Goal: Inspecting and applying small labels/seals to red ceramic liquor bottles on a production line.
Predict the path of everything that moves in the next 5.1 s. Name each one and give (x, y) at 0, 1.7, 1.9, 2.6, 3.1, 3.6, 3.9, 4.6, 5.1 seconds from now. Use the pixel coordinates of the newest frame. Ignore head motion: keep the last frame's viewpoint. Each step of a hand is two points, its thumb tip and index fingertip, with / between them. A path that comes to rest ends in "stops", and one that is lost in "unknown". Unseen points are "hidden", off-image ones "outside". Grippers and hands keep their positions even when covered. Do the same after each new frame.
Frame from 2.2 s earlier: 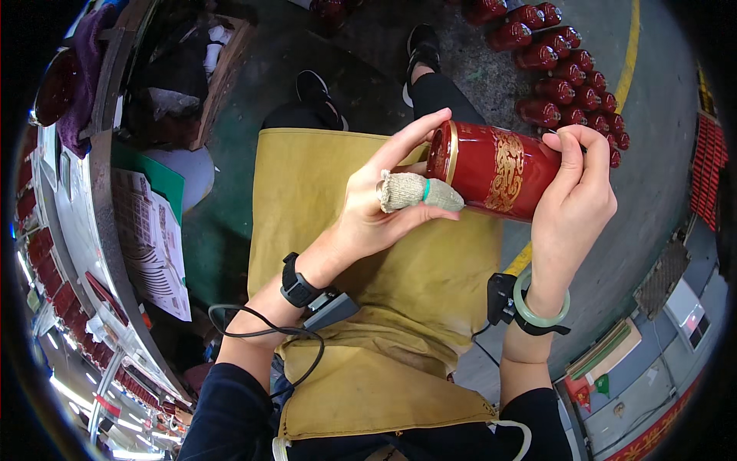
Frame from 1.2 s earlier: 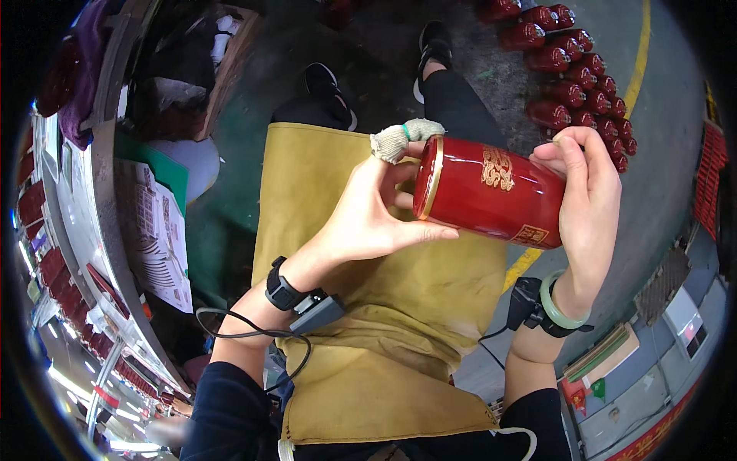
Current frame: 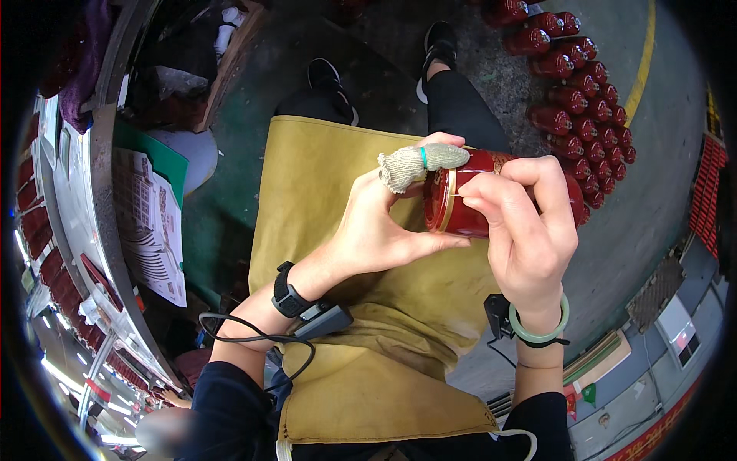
red ceramic liquor bottle: (497, 194) (497, 196) (498, 194) (498, 193) (500, 191) (501, 191) (501, 190) (499, 179) (496, 172)
thin needle-like pick: (457, 195) (460, 188) (461, 188) (458, 191) (494, 175) (503, 168) (502, 166) (489, 117) (482, 101)
right hand: (467, 204)/(477, 182) (471, 197)/(482, 177) (472, 197)/(482, 176) (469, 202)/(479, 182) (508, 170)/(516, 165) (512, 166)/(523, 162) (509, 164)/(521, 162) (508, 119)/(514, 118) (502, 95)/(506, 95)

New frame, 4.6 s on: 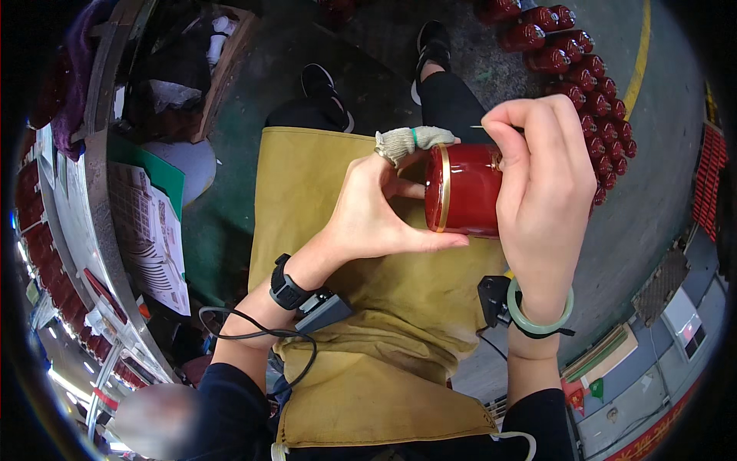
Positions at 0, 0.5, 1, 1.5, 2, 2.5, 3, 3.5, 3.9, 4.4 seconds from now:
red ceramic liquor bottle: (489, 190) (487, 182) (488, 177) (497, 173) (499, 170) (493, 190) (496, 194) (496, 184) (498, 178) (504, 149)
thin needle-like pick: (477, 126) (469, 108) (466, 95) (448, 168) (449, 176) (484, 157) (514, 141) (539, 129) (531, 112) (518, 84)
left hand: (460, 244)/(451, 137) (452, 239)/(453, 162) (461, 235)/(449, 149) (460, 224)/(442, 127) (462, 222)/(439, 120) (455, 230)/(433, 139) (442, 241)/(436, 153) (459, 237)/(441, 130) (444, 229)/(453, 150) (432, 177)/(449, 144)
right hand: (497, 127)/(504, 125) (490, 102)/(495, 100) (488, 92)/(493, 88) (472, 171)/(474, 151) (471, 177)/(473, 163) (554, 153)/(552, 154) (555, 144)/(555, 149) (562, 129)/(556, 130) (553, 110)/(549, 111) (538, 74)/(530, 79)

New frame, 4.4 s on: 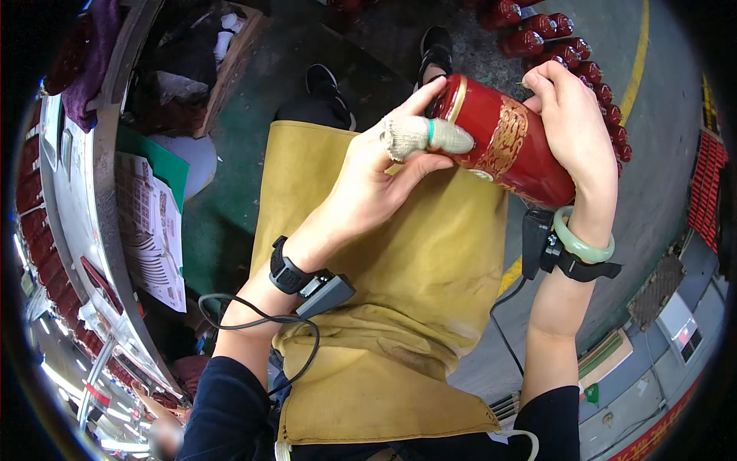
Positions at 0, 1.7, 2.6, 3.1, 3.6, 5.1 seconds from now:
red ceramic liquor bottle: (507, 142) (504, 169) (502, 150) (483, 132) (541, 195) (561, 224)
left hand: (440, 166)/(457, 133) (480, 208)/(447, 121) (458, 203)/(444, 133) (440, 178)/(421, 95) (452, 231)/(436, 97) (346, 25)/(303, 15)
right hand: (538, 74)/(530, 79) (587, 175)/(575, 166) (584, 116)/(571, 115) (618, 113)/(606, 107) (605, 260)/(598, 259) (568, 244)/(565, 242)

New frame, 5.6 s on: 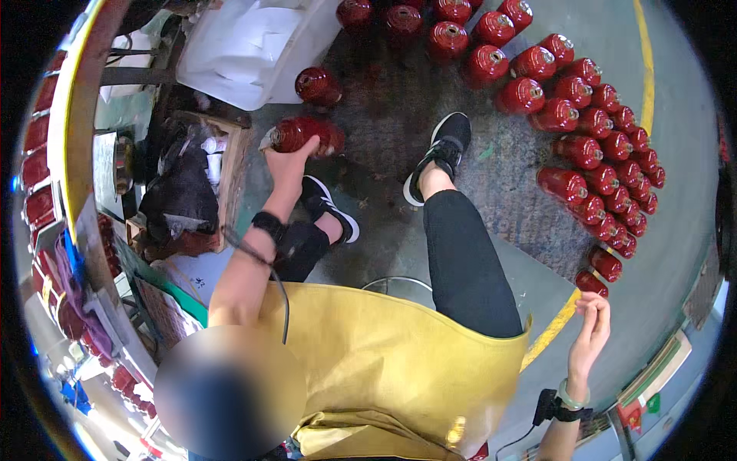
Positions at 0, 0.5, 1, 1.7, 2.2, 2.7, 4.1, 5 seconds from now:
red ceramic liquor bottle: (306, 137) (440, 428) (437, 423) (461, 417) (462, 415) (441, 444) (437, 443) (441, 426)
left hand: (313, 135)/(284, 131) (455, 448)/(469, 363) (467, 446)/(471, 377) (415, 447)/(402, 412) (413, 444)/(402, 416) (413, 442)/(403, 413) (412, 445)/(399, 407) (403, 443)/(389, 391)
right hand: (592, 305)/(584, 303) (537, 458)/(530, 441) (511, 421)/(506, 418) (555, 399)/(545, 395) (581, 394)/(571, 385) (407, 453)/(407, 453) (412, 450)/(408, 451) (498, 421)/(495, 418)

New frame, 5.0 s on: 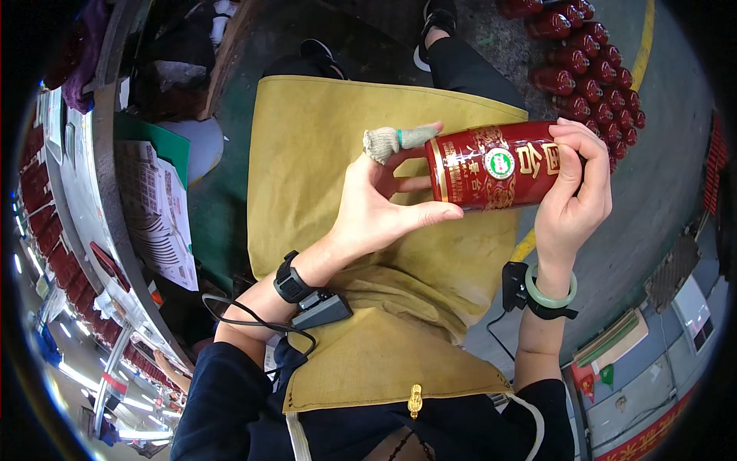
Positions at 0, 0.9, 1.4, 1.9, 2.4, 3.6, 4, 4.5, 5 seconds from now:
red ceramic liquor bottle: (504, 167) (505, 152) (504, 151) (507, 151) (507, 149) (503, 141) (507, 141) (493, 133) (498, 136)
thin needle-like pick: hidden (447, 160) (447, 159) (447, 168) (445, 170) hidden hidden hidden (506, 97)
right hand: (567, 138)/(562, 137) (465, 166)/(469, 148) (463, 163)/(470, 147) (466, 173)/(468, 155) (468, 180)/(467, 160) (480, 147)/(494, 137) (491, 144)/(503, 122) (530, 121)/(531, 112) (520, 100)/(523, 98)

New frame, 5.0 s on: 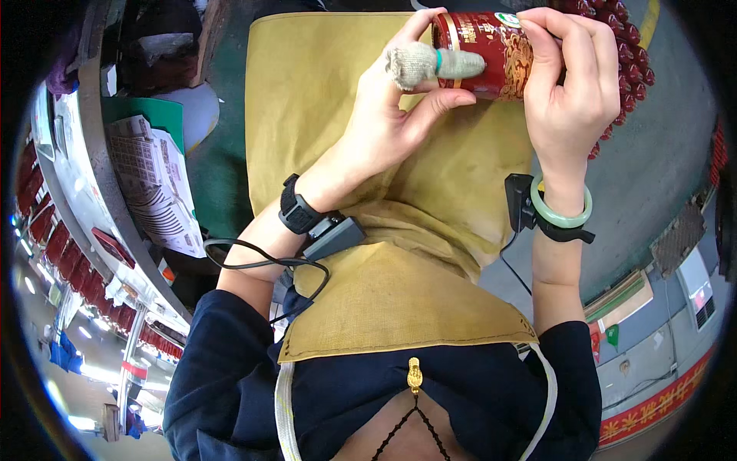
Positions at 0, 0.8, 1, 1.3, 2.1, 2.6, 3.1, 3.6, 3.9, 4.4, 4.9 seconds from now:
red ceramic liquor bottle: (507, 55) (518, 58) (515, 59) (516, 60) (518, 59) (512, 56) (511, 51) (510, 32) (514, 64) (508, 52) (511, 41)
thin needle-like pick: (512, 15) (516, 31) (511, 29) (478, 63) (462, 70) (509, 42) (549, 22) outside outside (536, 9) outside
left hand: (456, 99)/(453, 32) (475, 119)/(462, 48) (474, 120)/(462, 57) (476, 119)/(452, 43) (471, 117)/(445, 33) (458, 114)/(457, 75) (464, 108)/(433, 15) (464, 86)/outside (469, 108)/(448, 17) (468, 115)/(449, 13) (469, 91)/outside
right hand: (527, 19)/(531, 17) (523, 32)/(534, 28) (517, 32)/(527, 28) (494, 74)/(501, 52) (478, 83)/(476, 55) (566, 37)/(568, 37) (564, 23)/(569, 24) outside outside/(557, 0) (555, 10)/(557, 10) outside

